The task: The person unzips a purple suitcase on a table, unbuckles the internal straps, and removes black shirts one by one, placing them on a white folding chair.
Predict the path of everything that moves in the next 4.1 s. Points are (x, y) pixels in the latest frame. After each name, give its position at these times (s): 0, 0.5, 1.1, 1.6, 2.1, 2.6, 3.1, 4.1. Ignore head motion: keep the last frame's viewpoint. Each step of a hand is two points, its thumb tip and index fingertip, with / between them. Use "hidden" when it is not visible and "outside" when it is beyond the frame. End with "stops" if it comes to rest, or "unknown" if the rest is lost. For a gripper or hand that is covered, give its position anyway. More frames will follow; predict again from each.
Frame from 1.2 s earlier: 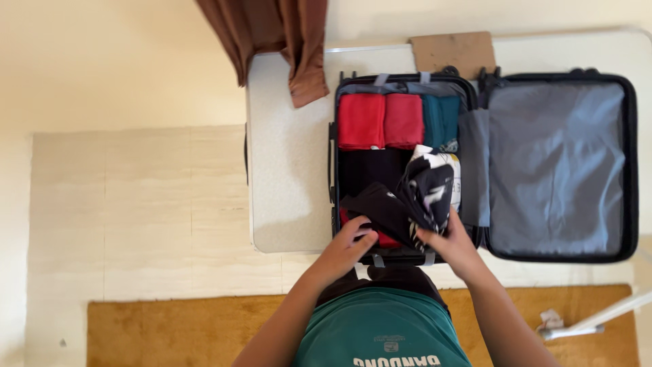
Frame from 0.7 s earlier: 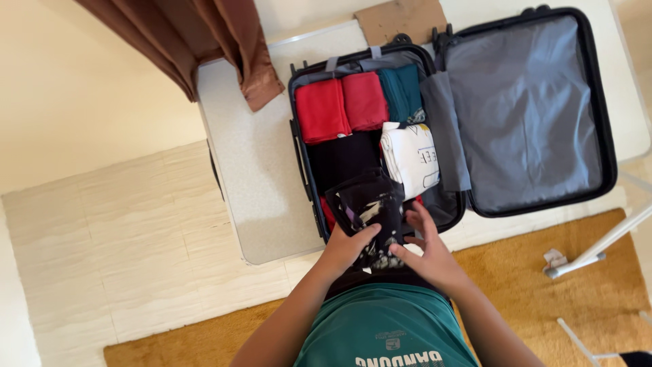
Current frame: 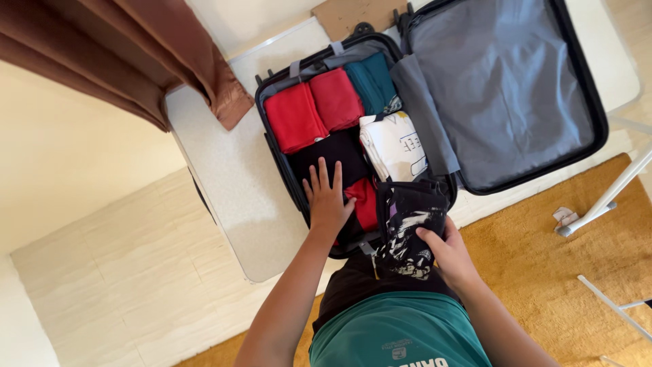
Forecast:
black shirt with white print: (411, 226) (426, 233) (537, 285) outside outside outside outside outside
plain black folded shirt: (328, 160) (337, 163) (438, 212) (471, 241) (471, 241) hidden hidden hidden
left hand: (353, 200)/(337, 163) (343, 190)/(335, 162) (410, 230)/(408, 206) (544, 278)/(533, 257) outside outside outside outside
right hand: (421, 231)/(422, 215) (432, 245)/(440, 220) (551, 298)/(548, 273) outside outside outside outside outside

